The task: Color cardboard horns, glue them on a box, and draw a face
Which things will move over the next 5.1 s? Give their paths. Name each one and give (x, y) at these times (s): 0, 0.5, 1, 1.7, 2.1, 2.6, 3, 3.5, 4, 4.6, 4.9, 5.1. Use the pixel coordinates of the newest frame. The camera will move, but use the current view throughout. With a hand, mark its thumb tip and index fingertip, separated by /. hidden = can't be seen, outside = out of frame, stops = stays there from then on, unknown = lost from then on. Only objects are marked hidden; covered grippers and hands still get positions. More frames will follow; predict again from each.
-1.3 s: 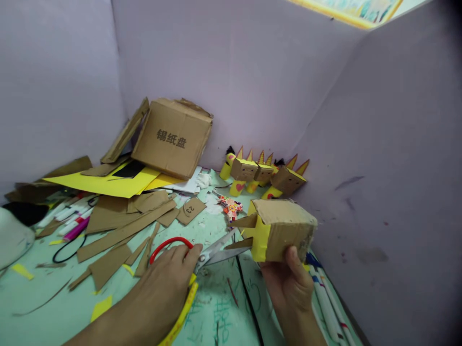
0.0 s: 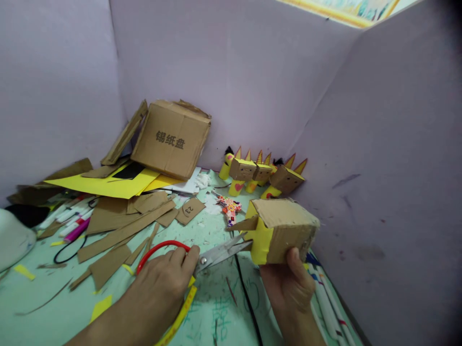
scissors with red and yellow handles: (192, 266) (194, 267) (179, 259) (194, 265) stops
left hand: (168, 274)/(198, 252) (171, 276)/(197, 263) (180, 256)/(195, 244) (177, 273)/(203, 253) (176, 276)/(204, 253) (175, 277)/(203, 254) (172, 277)/(201, 256) (173, 275)/(200, 256) (179, 283)/(204, 254) (181, 287)/(203, 256) (180, 287)/(203, 256) (177, 284)/(201, 257)
right hand: (293, 243)/(287, 222) (296, 242)/(289, 222) (300, 234)/(292, 223) (297, 242)/(289, 222) (297, 242)/(291, 222) stops

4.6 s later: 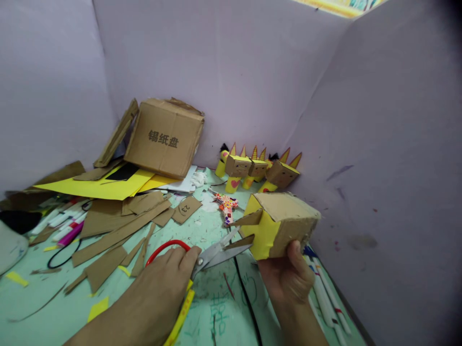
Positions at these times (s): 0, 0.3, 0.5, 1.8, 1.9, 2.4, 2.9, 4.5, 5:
cardboard box with yellow top and horns: (279, 225) (279, 225) (279, 225) (279, 226) (278, 226) (278, 227) (277, 226) (265, 229) (235, 253)
scissors with red and yellow handles: (191, 266) (191, 266) (190, 266) (190, 266) (189, 266) (188, 267) hidden (160, 249) (160, 250)
left hand: (178, 285)/(200, 254) (177, 286)/(199, 254) (174, 283)/(197, 255) (173, 284)/(197, 261) (172, 284)/(197, 261) (165, 277)/(193, 261) unknown
right hand: (294, 237)/(287, 216) (293, 238)/(286, 217) (293, 238)/(285, 217) (295, 239)/(288, 218) (295, 238)/(289, 218) (295, 239)/(288, 218) (295, 239)/(287, 218) (286, 226)/(269, 215) (239, 240)/(218, 257)

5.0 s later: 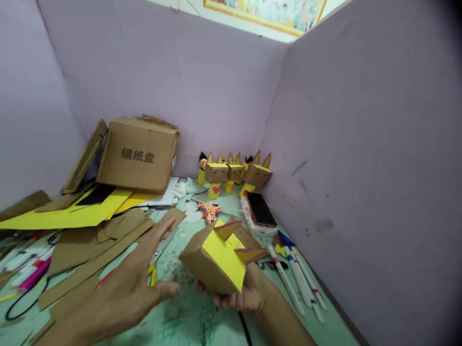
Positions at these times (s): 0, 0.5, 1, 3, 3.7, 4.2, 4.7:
cardboard box with yellow top and horns: (217, 259) (201, 253) (204, 254) (197, 258) (202, 259) stops
white marker with pink band: (286, 280) (286, 280) (286, 280) (286, 280) (238, 345) (285, 286) (273, 271)
white marker cap: (271, 251) (271, 251) (271, 251) (271, 251) (215, 334) (132, 250) hidden
left hand: (173, 270)/(172, 221) (202, 273)/(193, 234) (207, 274)/(197, 236) (201, 268)/(186, 236) (207, 328)/(213, 323) (136, 255)/(147, 260) (166, 263)/(168, 244)

